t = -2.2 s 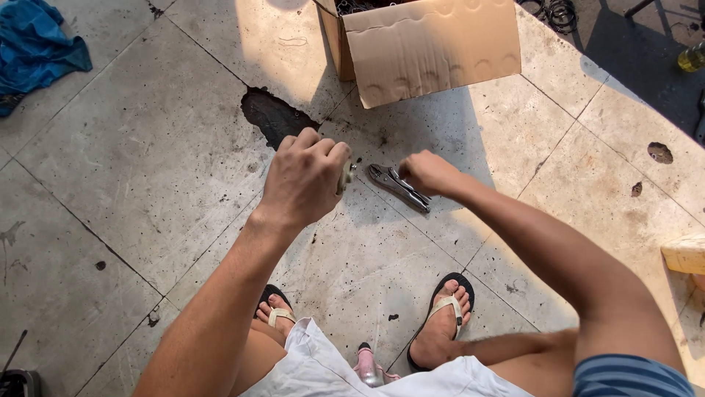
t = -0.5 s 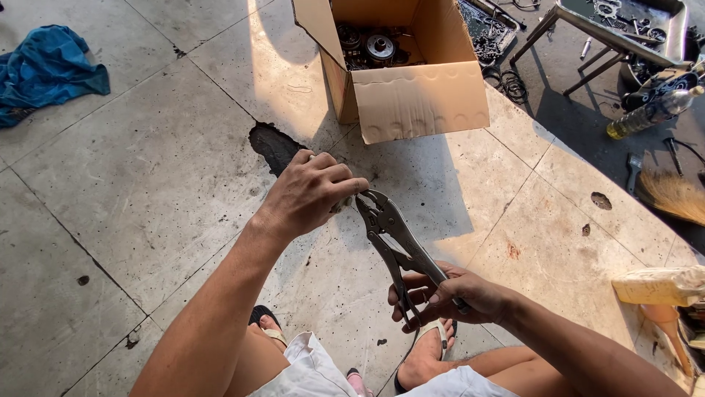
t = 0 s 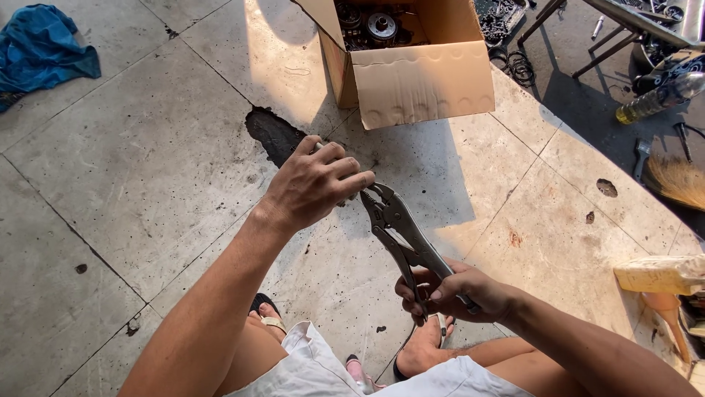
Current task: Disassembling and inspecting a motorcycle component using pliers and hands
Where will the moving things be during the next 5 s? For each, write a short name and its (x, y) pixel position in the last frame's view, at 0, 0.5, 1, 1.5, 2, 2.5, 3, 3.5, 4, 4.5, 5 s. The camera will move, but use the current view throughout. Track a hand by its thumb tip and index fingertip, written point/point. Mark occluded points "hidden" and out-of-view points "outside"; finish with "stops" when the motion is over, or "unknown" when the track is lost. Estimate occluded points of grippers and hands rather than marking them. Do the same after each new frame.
cylindrical metal motor: (337, 194) (343, 195) (339, 188) (341, 179) (344, 178) (335, 185) (322, 180) (340, 188) (344, 191) (349, 198) (351, 200)
locking pliers: (408, 243) (411, 225) (396, 258) (397, 253) (397, 250) (395, 229) (371, 223) stops
left hand: (349, 176)/(362, 177) (343, 184)/(354, 183) (342, 179)/(357, 171) (358, 171)/(367, 171) (359, 171)/(363, 171) (331, 179)/(335, 172) (313, 192)/(318, 170) (325, 186)/(336, 168) (333, 186)/(340, 173) (340, 176)/(342, 178) (349, 173)/(347, 181)
right hand: (441, 296)/(400, 265) (441, 267)/(414, 211) (437, 319)/(383, 279) (445, 310)/(384, 274) (436, 311)/(395, 278) (432, 260)/(411, 221) (380, 240)/(385, 224) (352, 178)/(353, 204) (360, 188)/(357, 186) (363, 186)/(367, 207) (367, 196)/(367, 201)

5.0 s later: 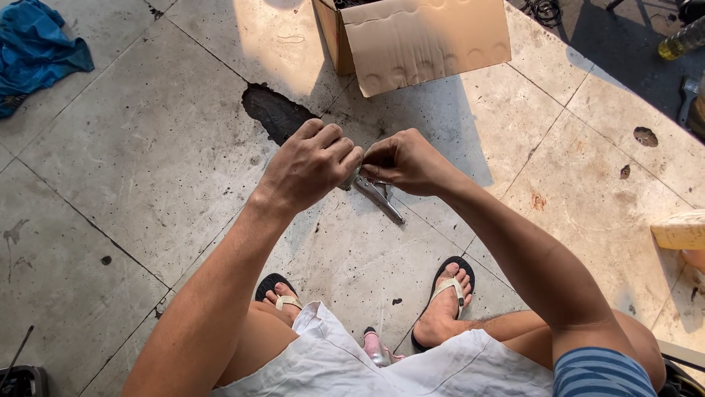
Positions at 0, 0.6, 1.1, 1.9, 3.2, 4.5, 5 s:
cylindrical metal motor: (348, 178) (349, 183) (319, 162) (300, 144) (327, 161) (334, 169) (336, 166)
locking pliers: (380, 198) (380, 198) (380, 189) (384, 193) (394, 214) (402, 208) (400, 209)
left hand: (343, 149)/(341, 158) (345, 151)/(345, 157) (315, 179)/(314, 145) (312, 165)/(310, 137) (341, 165)/(331, 141) (345, 161)/(337, 143) (351, 149)/(341, 138)
right hand: (365, 172)/(365, 178) (365, 172)/(367, 182) (392, 220)/(400, 175) (406, 211)/(402, 192) (409, 257)/(369, 223) (421, 251)/(394, 231) (426, 243)/(374, 228)

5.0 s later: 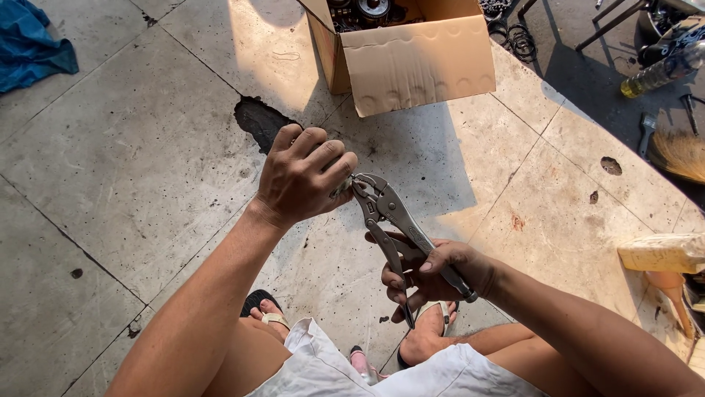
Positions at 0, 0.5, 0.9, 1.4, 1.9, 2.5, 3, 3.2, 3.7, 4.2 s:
cylindrical metal motor: (339, 187) (345, 189) (345, 187) (336, 182) (347, 186) (352, 185) (354, 184) (352, 185) (343, 196) (347, 190)
locking pliers: (399, 232) (410, 237) (417, 234) (408, 226) (402, 244) (408, 252) (413, 251) (413, 252) (416, 207) (406, 256)
left hand: (354, 172)/(346, 161) (368, 170)/(348, 164) (364, 168)/(347, 165) (356, 172)/(337, 160) (374, 177)/(349, 164) (385, 175)/(354, 163) (387, 172)/(355, 162) (385, 169)/(355, 162) (346, 180)/(344, 174) (352, 178)/(347, 166)
right hand: (428, 267)/(376, 251) (431, 276)/(369, 242) (430, 274)/(382, 251) (434, 264)/(400, 207) (422, 294)/(368, 259) (436, 295)/(365, 260) (437, 297)/(366, 264) (436, 297)/(366, 264) (433, 206)/(402, 185) (423, 308)/(368, 263)

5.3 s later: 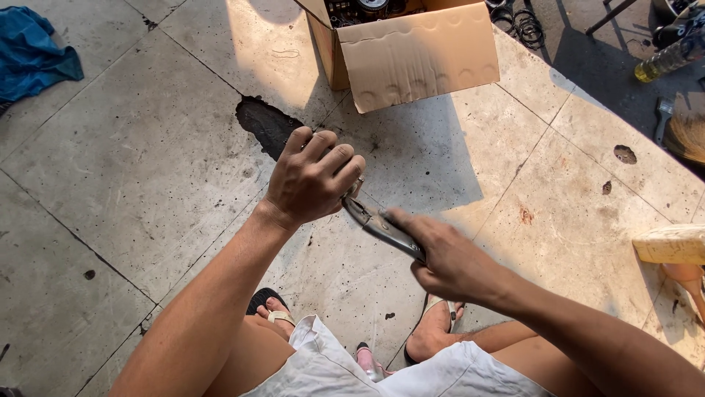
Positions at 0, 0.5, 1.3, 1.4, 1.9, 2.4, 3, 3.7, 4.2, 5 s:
cylindrical metal motor: (351, 186) (318, 178) (325, 189) (326, 195) (322, 193) (321, 200) (322, 200) (325, 193) (325, 193) (325, 185)
locking pliers: (388, 229) (390, 222) (371, 249) stops
left hand: (349, 163)/(347, 165) (301, 180)/(307, 165) (307, 196)/(315, 179) (307, 200)/(316, 182) (303, 200)/(312, 182) (300, 203)/(313, 186) (300, 201)/(316, 186) (304, 190)/(316, 180) (307, 191)/(319, 180) (303, 188)/(311, 177)
right hand: (421, 260)/(405, 243) (402, 239)/(401, 230) (342, 195)/(337, 195) (341, 200)/(337, 201) (340, 199)/(336, 194) (341, 206)/(340, 204) (338, 207)/(341, 204) (343, 196)/(343, 194) (343, 196)/(342, 193) (343, 194)/(337, 190)

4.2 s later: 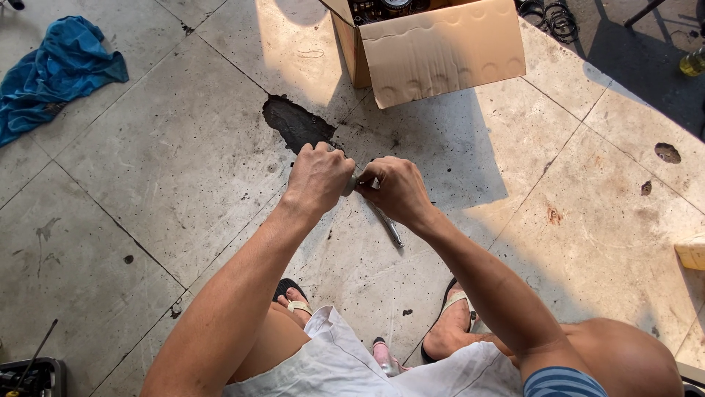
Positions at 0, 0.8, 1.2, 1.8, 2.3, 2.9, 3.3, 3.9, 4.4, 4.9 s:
cylindrical metal motor: (347, 184) (347, 177) (348, 180) (348, 178) (348, 176) (345, 173) (341, 172) (302, 176) (337, 183) (349, 188)
long thin bolt: hidden hidden hidden hidden hidden hidden (351, 170) (360, 214) stops
left hand: (329, 182)/(341, 171) (326, 179)/(334, 168) (330, 179)/(335, 167) (331, 180)/(335, 168) (331, 180)/(335, 166) (324, 176)/(332, 163) (319, 178)/(328, 163) (284, 186)/(291, 170) (317, 187)/(324, 169) (328, 182)/(338, 172)
right hand: (364, 186)/(363, 183) (364, 184)/(358, 180) (364, 185)/(358, 180) (361, 191)/(365, 175) (351, 188)/(360, 176) (348, 189)/(358, 172) (351, 172)/(352, 173) (365, 221)/(369, 226) (340, 183)/(338, 194) (355, 189)/(365, 204)

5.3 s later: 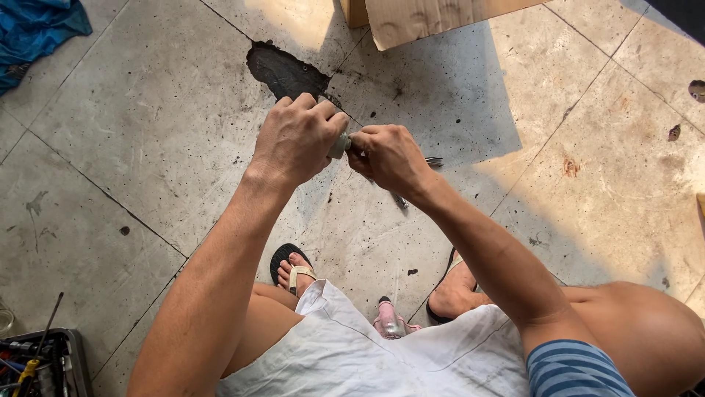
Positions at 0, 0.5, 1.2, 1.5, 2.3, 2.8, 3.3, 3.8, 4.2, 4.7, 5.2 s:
cylindrical metal motor: (339, 143) (351, 154) (345, 152) (353, 156) (362, 134) (361, 121) (369, 121) (345, 141) (353, 152) (350, 144) (359, 143)
left hand: (318, 148)/(326, 127) (330, 136)/(338, 132) (318, 141)/(328, 135) (327, 137)/(337, 137) (346, 116)/(351, 122) (349, 99)/(352, 104) (345, 103)/(351, 106) (318, 129)/(331, 124) (334, 127)/(343, 132) (326, 138)/(333, 129) (352, 121)/(351, 123)
right hand: (349, 153)/(355, 155) (351, 151)/(357, 167) (352, 159)/(345, 160) (352, 157)/(348, 158) (367, 142)/(371, 151) (376, 133)/(376, 140) (376, 121)/(375, 128) (355, 146)/(350, 154) (359, 153)/(365, 161) (358, 152)/(360, 154) (363, 146)/(372, 153)

